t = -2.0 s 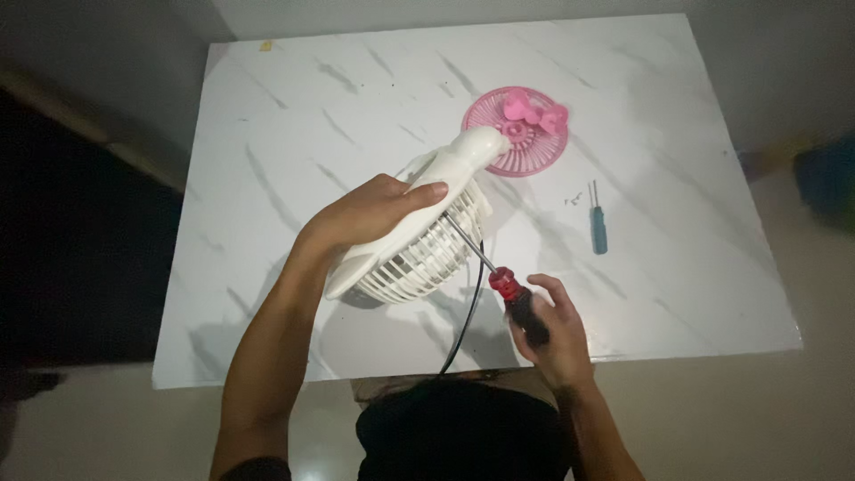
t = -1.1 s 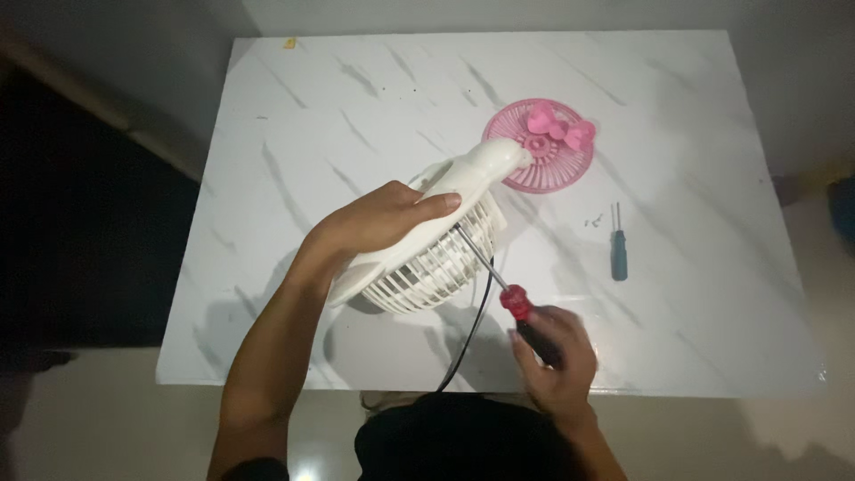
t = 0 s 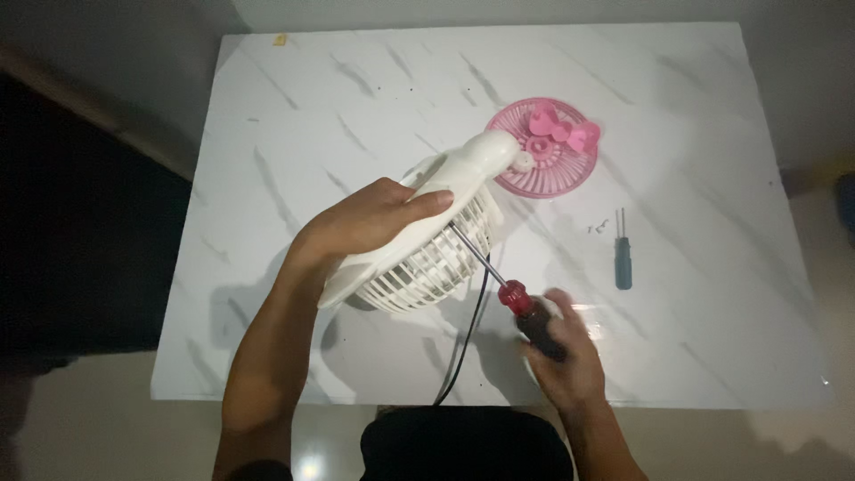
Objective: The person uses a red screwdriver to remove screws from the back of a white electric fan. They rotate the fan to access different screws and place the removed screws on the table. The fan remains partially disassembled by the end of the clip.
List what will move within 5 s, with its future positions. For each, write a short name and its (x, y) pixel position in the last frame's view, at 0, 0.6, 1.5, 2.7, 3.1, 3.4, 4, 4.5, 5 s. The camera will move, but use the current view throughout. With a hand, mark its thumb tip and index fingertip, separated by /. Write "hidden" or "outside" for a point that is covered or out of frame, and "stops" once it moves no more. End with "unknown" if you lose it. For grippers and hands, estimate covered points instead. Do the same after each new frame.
white electric fan body: (419, 240) (427, 231) (418, 227) (421, 176) (424, 176) (439, 182) (449, 196) (431, 224) (424, 242)
red and black screwdriver: (513, 295) (511, 290) (502, 287) (523, 305) (478, 319) (477, 314) (504, 330) (496, 334) (482, 317)
left hand: (446, 204)/(430, 227) (435, 259)/(412, 193) (415, 251)/(399, 199) (365, 222)/(360, 174) (344, 237)/(353, 207) (376, 257)/(366, 204) (414, 283)/(394, 227) (425, 291)/(409, 245) (420, 228)/(419, 227)
right hand: (540, 325)/(533, 300) (539, 311)/(514, 290) (529, 321)/(521, 292) (520, 344)/(558, 315) (485, 358)/(512, 322) (484, 354)/(507, 315) (515, 367)/(521, 326) (492, 362)/(509, 328) (480, 344)/(481, 307)

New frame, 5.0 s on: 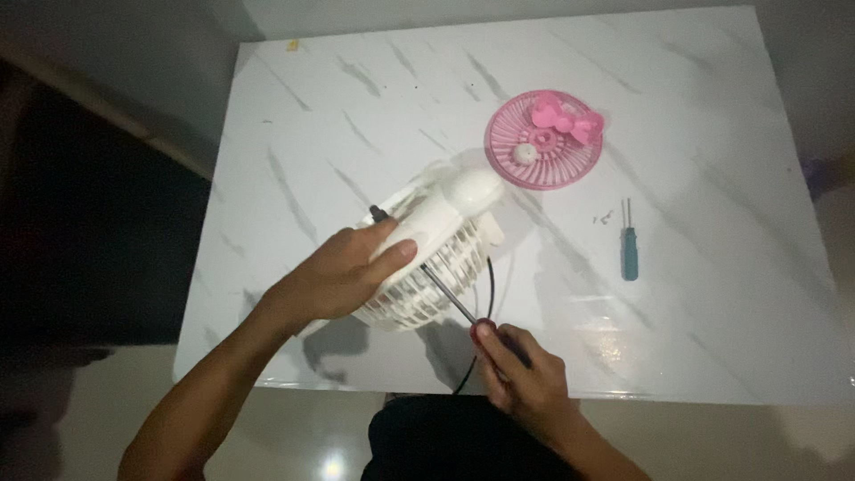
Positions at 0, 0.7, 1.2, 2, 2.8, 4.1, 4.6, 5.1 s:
white electric fan body: (421, 257) (411, 275) (447, 274) (436, 288) (426, 274) (426, 271) stops
red and black screwdriver: (484, 331) (498, 346) (525, 359) (534, 344) (528, 320) stops
left hand: (414, 244)/(416, 240) (426, 264)/(458, 241) (458, 279)/(453, 289) (457, 279)/(454, 288) (429, 250)/(438, 254) (424, 244)/(444, 251) stops
right hand: (482, 358)/(482, 322) (526, 365)/(498, 333) (544, 370)/(531, 347) (551, 346)/(527, 335) (546, 352)/(537, 304) (560, 336)/(527, 307) (558, 313)/(527, 311) (548, 321)/(518, 316)

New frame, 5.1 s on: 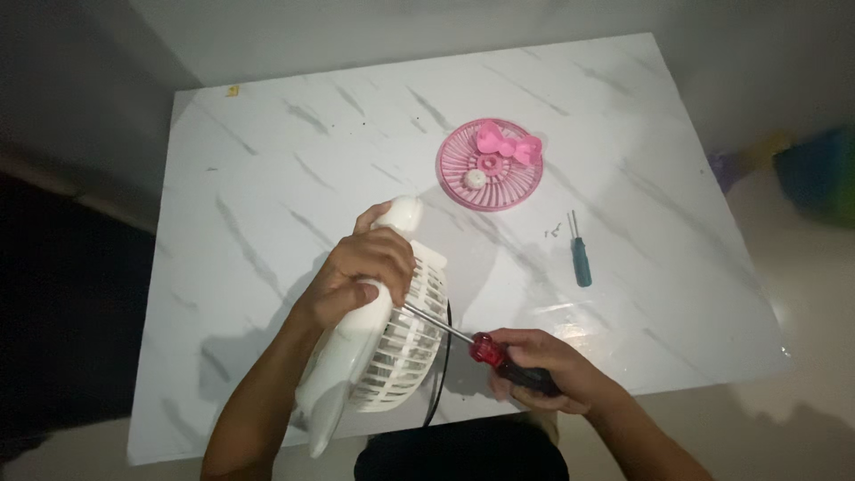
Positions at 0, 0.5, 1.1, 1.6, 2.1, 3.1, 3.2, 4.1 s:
white electric fan body: (375, 322) (367, 313) (364, 310) (361, 307) (357, 309) (344, 304) (363, 309) (368, 318)
red and black screwdriver: (484, 347) (477, 333) (472, 332) (469, 323) (466, 317) (465, 287) (469, 281) (459, 296)
left hand: (370, 299)/(389, 302) (351, 287)/(374, 290) (345, 278)/(369, 281) (341, 273)/(364, 279) (338, 272)/(357, 279) (286, 255)/(331, 267) (330, 267)/(368, 273) (369, 253)/(385, 269)
right hand: (505, 351)/(478, 348) (521, 345)/(500, 327) (498, 366)/(488, 310) (512, 342)/(520, 290) (486, 356)/(480, 309) (461, 313)/(463, 289) (462, 306)/(465, 287) (442, 312)/(444, 299)

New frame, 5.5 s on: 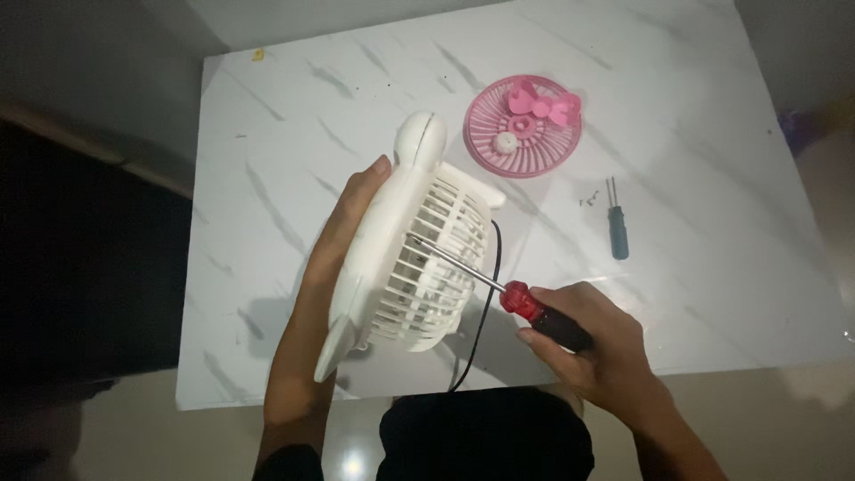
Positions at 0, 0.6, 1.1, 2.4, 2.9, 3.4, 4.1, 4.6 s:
white electric fan body: (410, 254) (416, 275) (414, 285) (427, 273) (423, 269) stops
red and black screwdriver: (516, 298) (532, 322) (521, 339) (524, 341) (530, 332) (531, 315) (542, 313) (531, 312)
left hand: (383, 159)/(415, 192) (436, 227)/(444, 211) (454, 248)/(436, 213) (463, 241)/(459, 216) (470, 235)/(461, 203) (471, 231)/(453, 204) (468, 231)/(458, 213) (462, 228)/(450, 209)
right hand: (521, 338)/(534, 290) (551, 342)/(542, 301) (538, 349)/(517, 315) (557, 358)/(523, 322) (548, 361)/(548, 309) (537, 353)/(545, 301) (566, 327)/(558, 297) (560, 342)/(564, 299)

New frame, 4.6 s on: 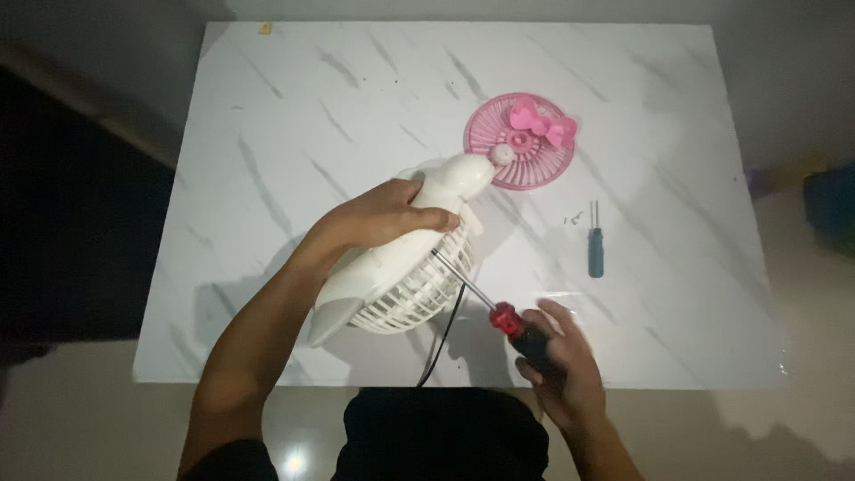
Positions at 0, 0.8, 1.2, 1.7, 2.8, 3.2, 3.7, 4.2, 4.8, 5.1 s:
white electric fan body: (402, 258) (396, 250) (392, 251) (387, 241) (395, 219) (408, 230) (410, 247) (415, 237) (413, 231) (408, 228)
red and black screwdriver: (504, 317) (496, 312) (491, 312) (511, 302) (486, 304) (552, 247) (511, 197) (522, 199) (519, 224) (545, 256)
left hand: (448, 224)/(438, 208) (443, 215)/(437, 198) (439, 215)/(431, 198) (428, 202)/(414, 189) (330, 209)/(387, 167) (422, 201)/(438, 185) (434, 183)/(430, 219) (435, 177)/(435, 210) (417, 150)/(427, 194) (401, 133)/(424, 176)
right hand: (528, 348)/(536, 307) (526, 325)/(512, 304) (517, 330)/(511, 302) (513, 335)/(531, 315) (490, 343)/(490, 301) (497, 261)/(510, 239) (452, 221)/(482, 171) (468, 219)/(494, 182) (492, 241)/(499, 215) (494, 257)/(522, 224)

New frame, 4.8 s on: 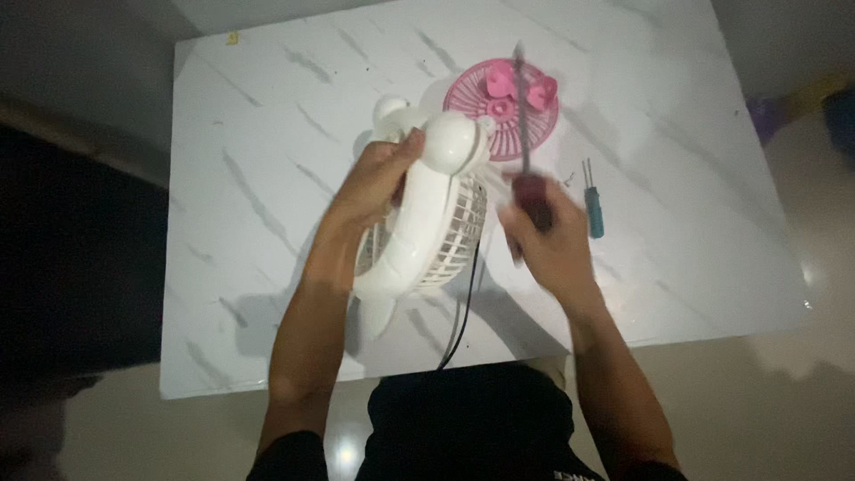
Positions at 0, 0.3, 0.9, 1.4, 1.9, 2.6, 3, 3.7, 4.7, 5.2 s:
white electric fan body: (422, 211) (416, 209) (411, 211) (385, 198) (384, 191) (408, 184) (421, 211) (420, 214) (412, 204) (407, 201)
red and black screwdriver: (528, 190) (557, 218) (504, 102) (478, 85) (483, 79) (469, 244) (525, 291) (520, 286) (508, 274) (506, 266)
left hand: (416, 129)/(432, 173) (398, 114)/(427, 155) (409, 111)/(416, 150) (208, 143)/(328, 131) (303, 214)/(308, 197) (372, 195)/(345, 135) (437, 230)/(430, 170) (439, 233)/(443, 177) (432, 213)/(429, 155) (426, 208)/(419, 155)
right hand: (502, 210)/(506, 184) (506, 226)/(530, 189) (455, 140)/(482, 108) (429, 117)/(461, 103) (444, 101)/(469, 79) (471, 287)/(474, 228) (540, 319)/(525, 275) (521, 308)/(529, 272) (538, 285)/(509, 271) (539, 282)/(535, 256)

